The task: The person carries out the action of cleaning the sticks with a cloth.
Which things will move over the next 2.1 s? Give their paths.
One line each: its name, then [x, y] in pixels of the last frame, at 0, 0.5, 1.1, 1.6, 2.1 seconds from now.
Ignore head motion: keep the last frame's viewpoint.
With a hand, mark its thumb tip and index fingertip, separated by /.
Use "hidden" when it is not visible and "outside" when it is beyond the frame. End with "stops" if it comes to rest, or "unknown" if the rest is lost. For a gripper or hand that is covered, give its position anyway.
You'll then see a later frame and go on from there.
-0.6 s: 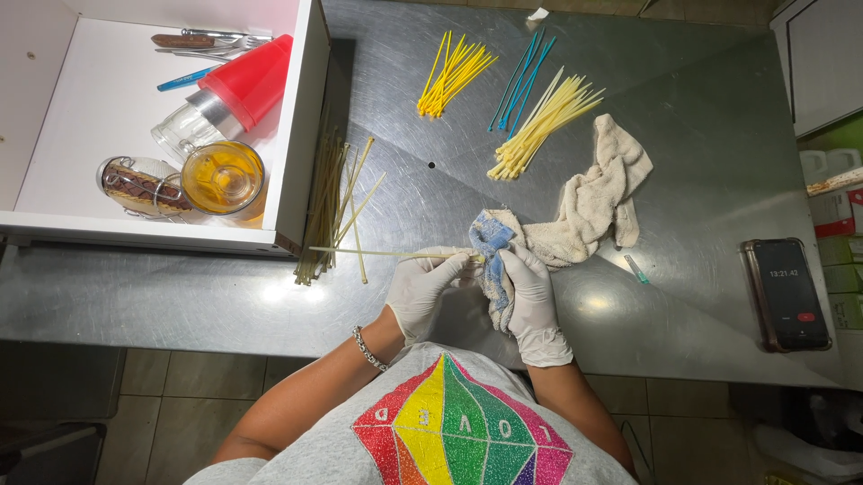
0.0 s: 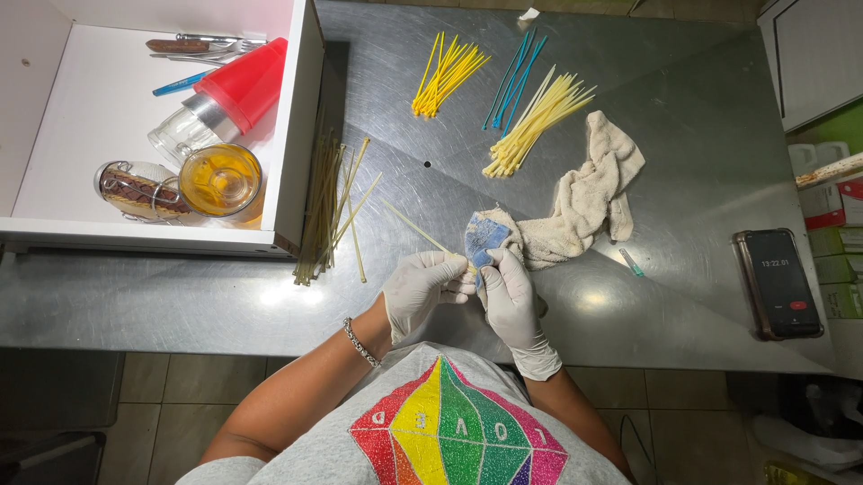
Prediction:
pale cream zip-tie stick: [429, 237] [514, 105] [540, 107] hidden hidden
beige cloth with blue patch: [558, 229] [575, 227] [576, 224] [565, 227] [542, 209]
left hand: [466, 259]/[468, 271] [490, 182]/[487, 178] [525, 144]/[512, 141] [366, 246]/[364, 249] [361, 270]/[341, 273]
right hand: [491, 265]/[484, 270] [490, 263]/[488, 262] [494, 260]/[492, 262] [498, 252]/[492, 248] [480, 241]/[477, 241]

